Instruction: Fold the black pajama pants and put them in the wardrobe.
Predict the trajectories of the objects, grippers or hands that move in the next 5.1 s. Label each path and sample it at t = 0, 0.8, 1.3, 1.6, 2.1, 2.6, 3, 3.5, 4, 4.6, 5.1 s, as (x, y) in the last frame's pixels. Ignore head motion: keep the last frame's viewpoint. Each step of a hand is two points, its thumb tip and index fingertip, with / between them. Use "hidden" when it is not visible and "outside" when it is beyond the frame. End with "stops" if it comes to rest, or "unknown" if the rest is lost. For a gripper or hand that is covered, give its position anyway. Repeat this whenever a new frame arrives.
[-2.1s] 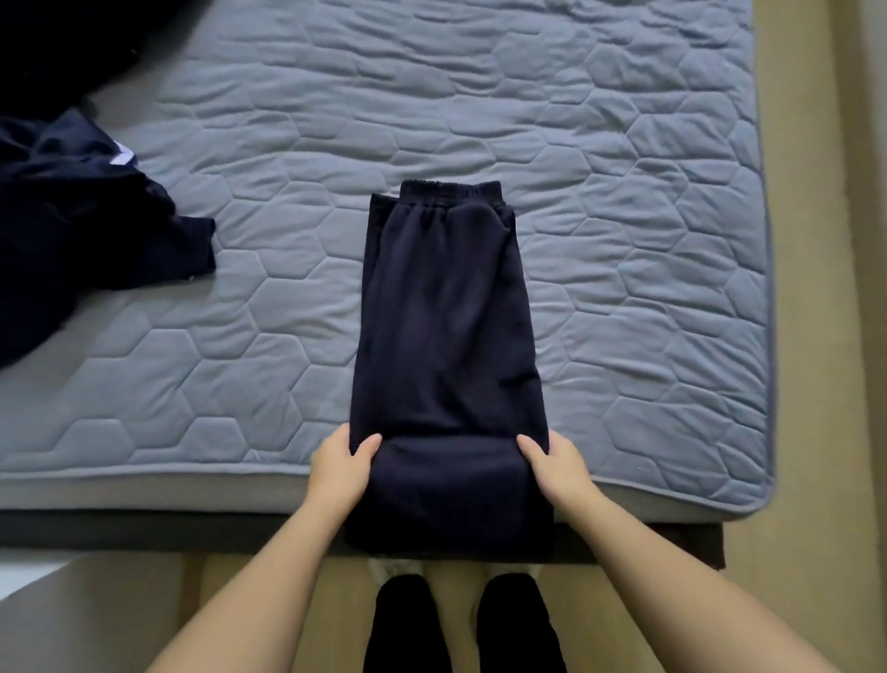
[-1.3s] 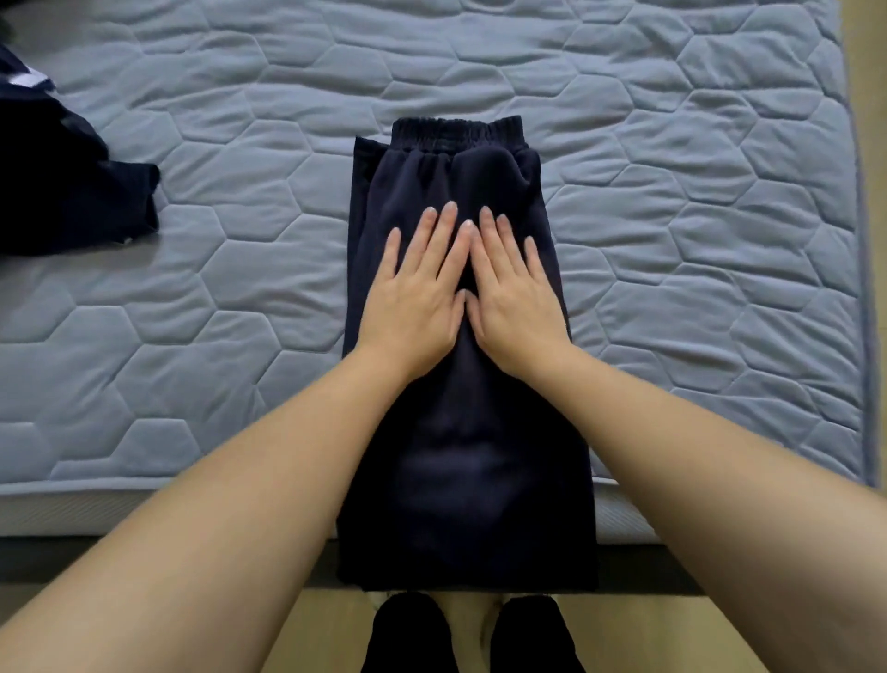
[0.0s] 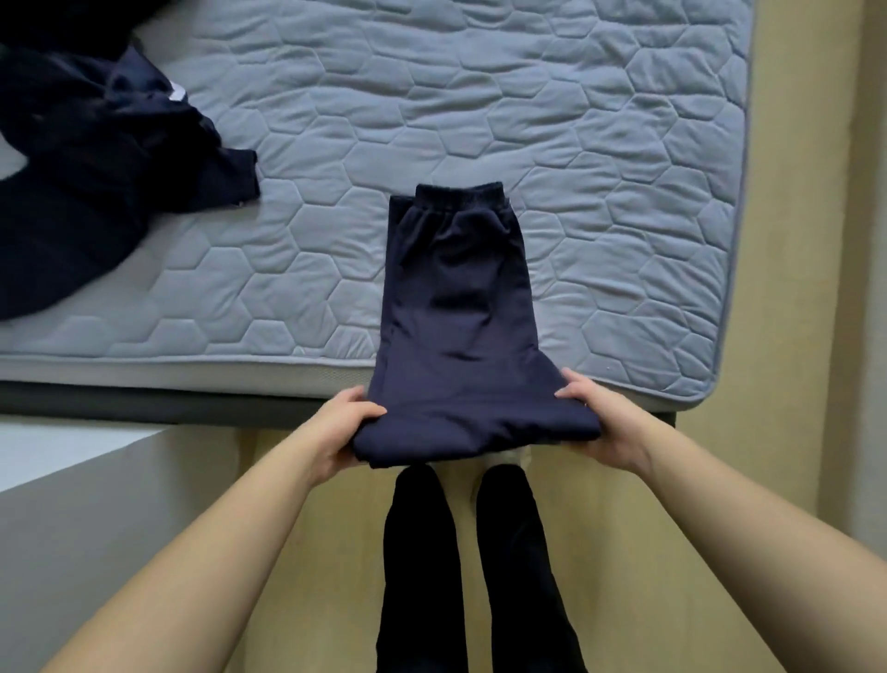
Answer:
black pajama pants: (462, 333) (456, 236) (454, 243) (458, 293) (361, 478) hidden hidden hidden hidden hidden hidden
left hand: (386, 413)/(392, 395) (444, 219)/(444, 172) (415, 237)/(379, 217) (416, 272)/(413, 288) (79, 555)/(163, 525) unknown
right hand: (554, 397)/(542, 382) (471, 225)/(475, 180) (493, 230)/(525, 206) (508, 283)/(499, 294) (542, 369)/(480, 319) unknown

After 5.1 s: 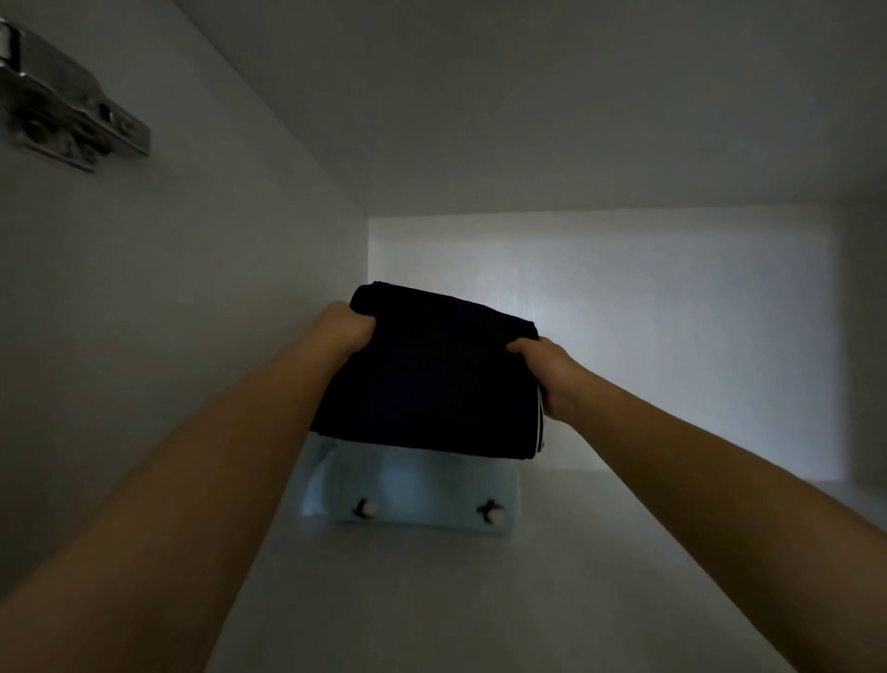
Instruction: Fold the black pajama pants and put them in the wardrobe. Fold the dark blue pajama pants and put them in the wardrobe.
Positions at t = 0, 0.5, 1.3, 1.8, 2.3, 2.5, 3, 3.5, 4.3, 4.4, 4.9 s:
black pajama pants: (437, 377) (431, 428) (438, 442) (408, 415) (408, 415) (408, 415) hidden hidden hidden hidden hidden
left hand: (373, 319)/(359, 323) (370, 396)/(357, 382) (427, 406)/(407, 389) (542, 478)/(548, 452) (596, 518)/(585, 498) outside unknown
right hand: (507, 351)/(502, 344) (480, 408)/(491, 409) (460, 426)/(478, 405) (560, 527)/(547, 490) (857, 672)/(790, 586) outside unknown

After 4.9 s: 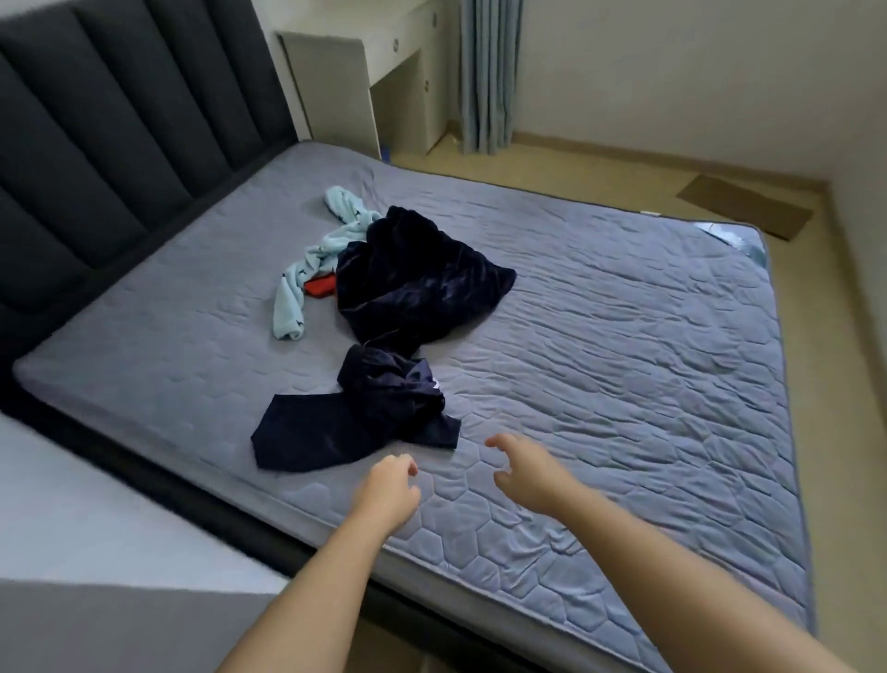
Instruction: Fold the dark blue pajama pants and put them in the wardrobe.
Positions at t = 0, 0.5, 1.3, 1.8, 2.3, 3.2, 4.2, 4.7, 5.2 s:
dark blue pants with white side stripes: (363, 412) (361, 404) (377, 454) (397, 475) (410, 454) (789, 23) hidden hidden hidden
left hand: (411, 481)/(416, 468) (409, 414)/(412, 379) (393, 436)/(404, 434) (389, 446)/(401, 431) (384, 404)/(403, 383) outside unknown
right hand: (496, 467)/(486, 436) (455, 441)/(450, 417) (442, 455)/(438, 456) (445, 445)/(437, 421) (484, 433)/(482, 419) outside unknown

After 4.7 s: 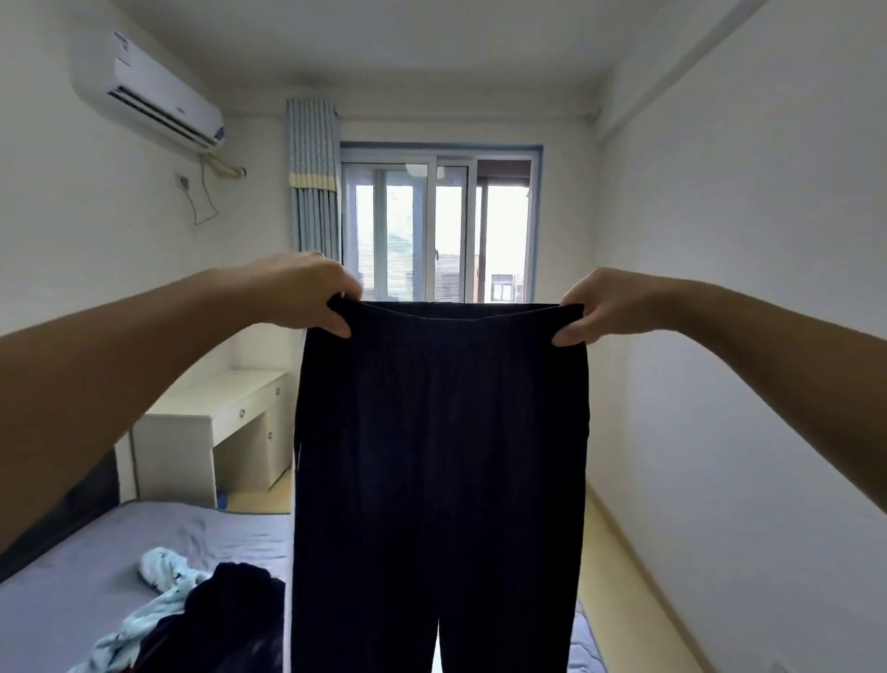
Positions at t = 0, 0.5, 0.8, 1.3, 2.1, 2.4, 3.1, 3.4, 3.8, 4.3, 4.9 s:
dark blue pants with white side stripes: (441, 486) (475, 489) (480, 565) outside outside outside outside (435, 667) (406, 645) (406, 594) (413, 574)
left hand: (351, 329)/(347, 316) (362, 334)/(357, 330) (394, 403)/(381, 403) (472, 519)/(473, 514) (414, 599)/(438, 524) (418, 630)/(456, 563) (408, 590)/(389, 571) (386, 538)/(367, 520) (378, 497)/(362, 490) (398, 428)/(387, 419) (387, 434)/(374, 429)
right hand: (553, 341)/(569, 342) (570, 324)/(554, 327) (551, 412)/(548, 419) (488, 531)/(482, 524) (526, 580)/(522, 587) (533, 588)/(526, 595) (520, 580)/(483, 556) (501, 540)/(471, 507) (491, 542)/(475, 536) (465, 514)/(476, 534) (480, 501)/(494, 513)

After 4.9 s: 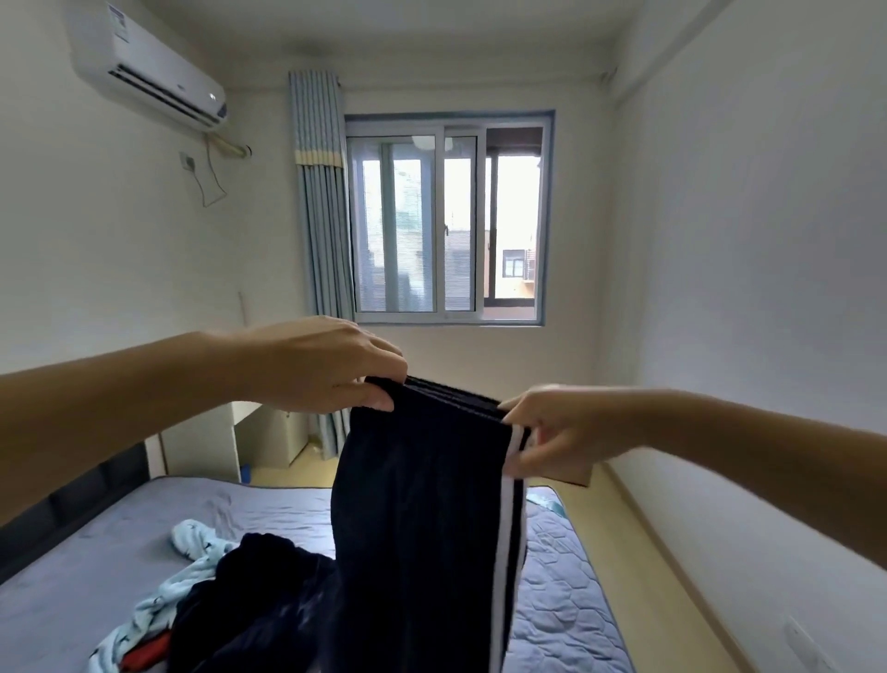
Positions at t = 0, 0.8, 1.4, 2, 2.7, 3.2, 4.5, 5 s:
dark blue pants with white side stripes: (427, 534) (476, 413) (439, 420) (472, 421) (453, 376) (455, 440) (476, 450) outside
left hand: (398, 401)/(386, 397) (427, 287)/(427, 258) (398, 315)/(414, 308) (421, 328)/(427, 334) (426, 260)/(429, 252) (420, 272)/(416, 261) (454, 410)/(446, 399) outside
right hand: (493, 465)/(506, 476) (516, 304)/(501, 298) (501, 330)/(494, 330) (507, 331)/(505, 334) (500, 267)/(500, 267) (491, 271)/(499, 269) (515, 407)/(517, 392) outside

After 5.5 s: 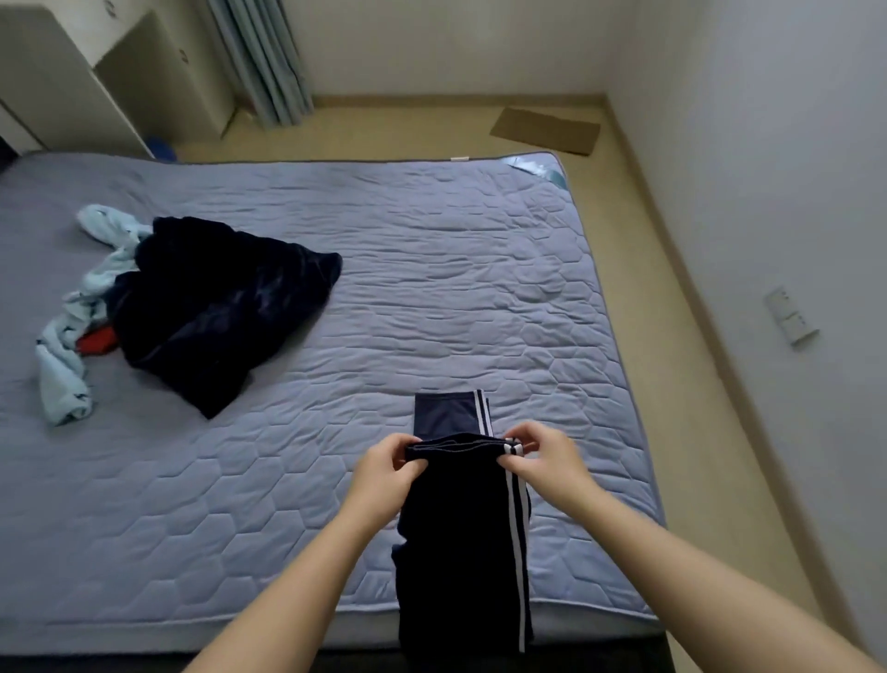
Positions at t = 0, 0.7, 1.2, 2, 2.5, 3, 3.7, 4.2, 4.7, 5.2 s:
dark blue pants with white side stripes: (464, 534) (458, 500) (455, 499) (455, 503) (460, 506) (457, 493) (463, 578) (458, 510) stops
left hand: (420, 464)/(426, 450) (417, 547)/(403, 536) (402, 556)/(394, 554) (426, 477)/(415, 444) (440, 456)/(426, 431) (424, 576)/(404, 544) outside (390, 469)/(403, 475) (447, 515)/(446, 480) (421, 515)/(401, 497)
right hand: (497, 464)/(499, 449) (501, 547)/(507, 544) (510, 553)/(520, 547) (472, 475)/(481, 445) (465, 454)/(483, 428) (502, 576)/(515, 548) outside (523, 461)/(509, 463) (472, 513)/(474, 480) (494, 505)/(513, 485)

